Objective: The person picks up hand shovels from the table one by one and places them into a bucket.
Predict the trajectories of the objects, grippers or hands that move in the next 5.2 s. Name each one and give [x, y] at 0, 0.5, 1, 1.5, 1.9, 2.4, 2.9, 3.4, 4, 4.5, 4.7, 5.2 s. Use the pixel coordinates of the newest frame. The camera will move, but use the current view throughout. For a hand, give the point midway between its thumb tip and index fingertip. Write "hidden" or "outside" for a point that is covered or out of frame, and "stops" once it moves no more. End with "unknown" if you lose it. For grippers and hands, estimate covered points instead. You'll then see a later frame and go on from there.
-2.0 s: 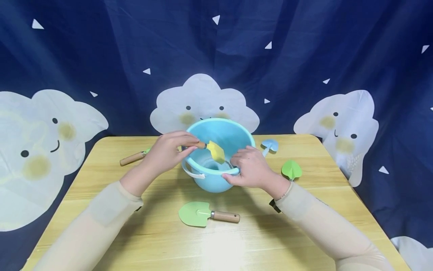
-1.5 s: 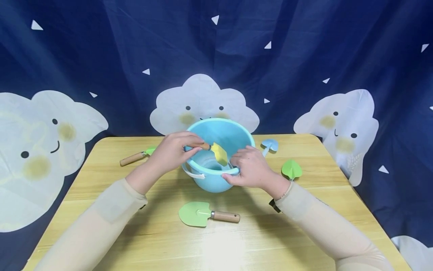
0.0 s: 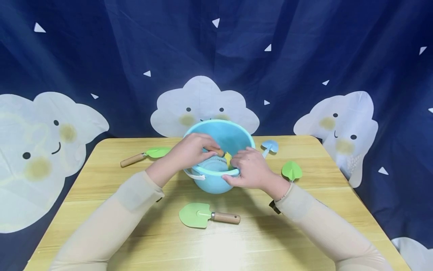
yellow shovel with wooden handle: [224, 154] [226, 155] [226, 155] [226, 158] [226, 161] [224, 164] [222, 164] [219, 165] [216, 165] [214, 165] stops
left hand: [218, 152] [222, 153] [223, 155] [224, 157] [223, 159] [222, 162] [219, 164] [217, 166] [213, 166] [210, 165] stops

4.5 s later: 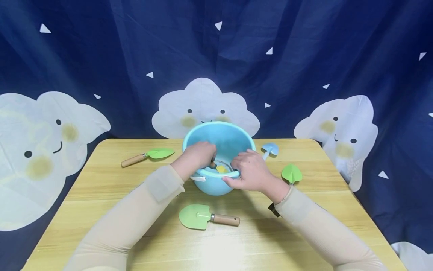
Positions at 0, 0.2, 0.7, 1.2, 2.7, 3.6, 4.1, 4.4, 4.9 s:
left hand: [211, 166] [210, 165] [210, 165] [210, 165] [211, 159] [221, 147] [220, 147] [219, 153] [217, 167]

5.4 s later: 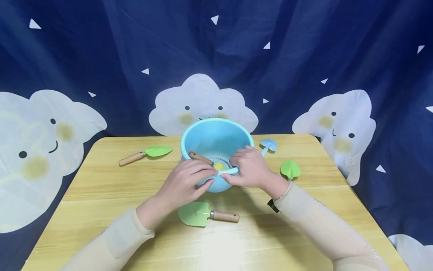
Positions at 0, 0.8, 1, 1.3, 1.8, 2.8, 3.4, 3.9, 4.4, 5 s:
pale green broad shovel with wooden handle: [207, 215] [207, 215] [207, 215] [207, 215] [207, 215] [228, 220] [229, 220] [230, 220] [229, 218] [223, 214]
left hand: [215, 179] [219, 197] [223, 201] [226, 206] [231, 217] [226, 219] [227, 220] [226, 220] [226, 219] [224, 215]

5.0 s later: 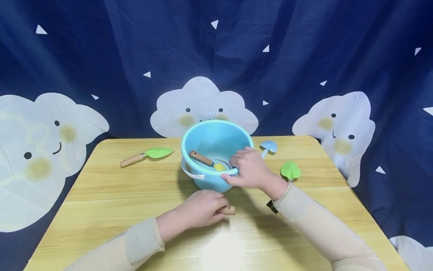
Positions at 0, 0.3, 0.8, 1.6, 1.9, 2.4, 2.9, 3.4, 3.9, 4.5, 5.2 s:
pale green broad shovel with wooden handle: [223, 211] [219, 211] [208, 207] [193, 203] [186, 201] [181, 200] [178, 200] [178, 201] [175, 190] [174, 175] [170, 145]
left hand: [224, 215] [221, 214] [213, 210] [200, 205] [196, 202] [189, 198] [183, 195] [179, 192] [174, 183] [169, 165] [164, 127]

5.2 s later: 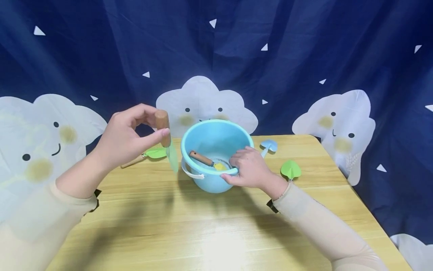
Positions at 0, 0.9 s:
pale green broad shovel with wooden handle: [168, 145] [188, 123]
left hand: [163, 127] [183, 99]

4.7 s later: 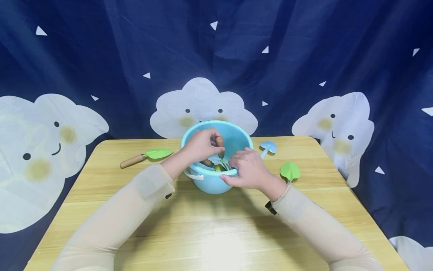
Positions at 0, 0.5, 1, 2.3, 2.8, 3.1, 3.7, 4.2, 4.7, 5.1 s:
pale green broad shovel with wooden handle: [221, 157] [222, 159] [223, 161] [222, 166] [223, 167] stops
left hand: [221, 147] [220, 152] [220, 155] [216, 165] [218, 169] [220, 172] [218, 173] [218, 173] [219, 170] [218, 161]

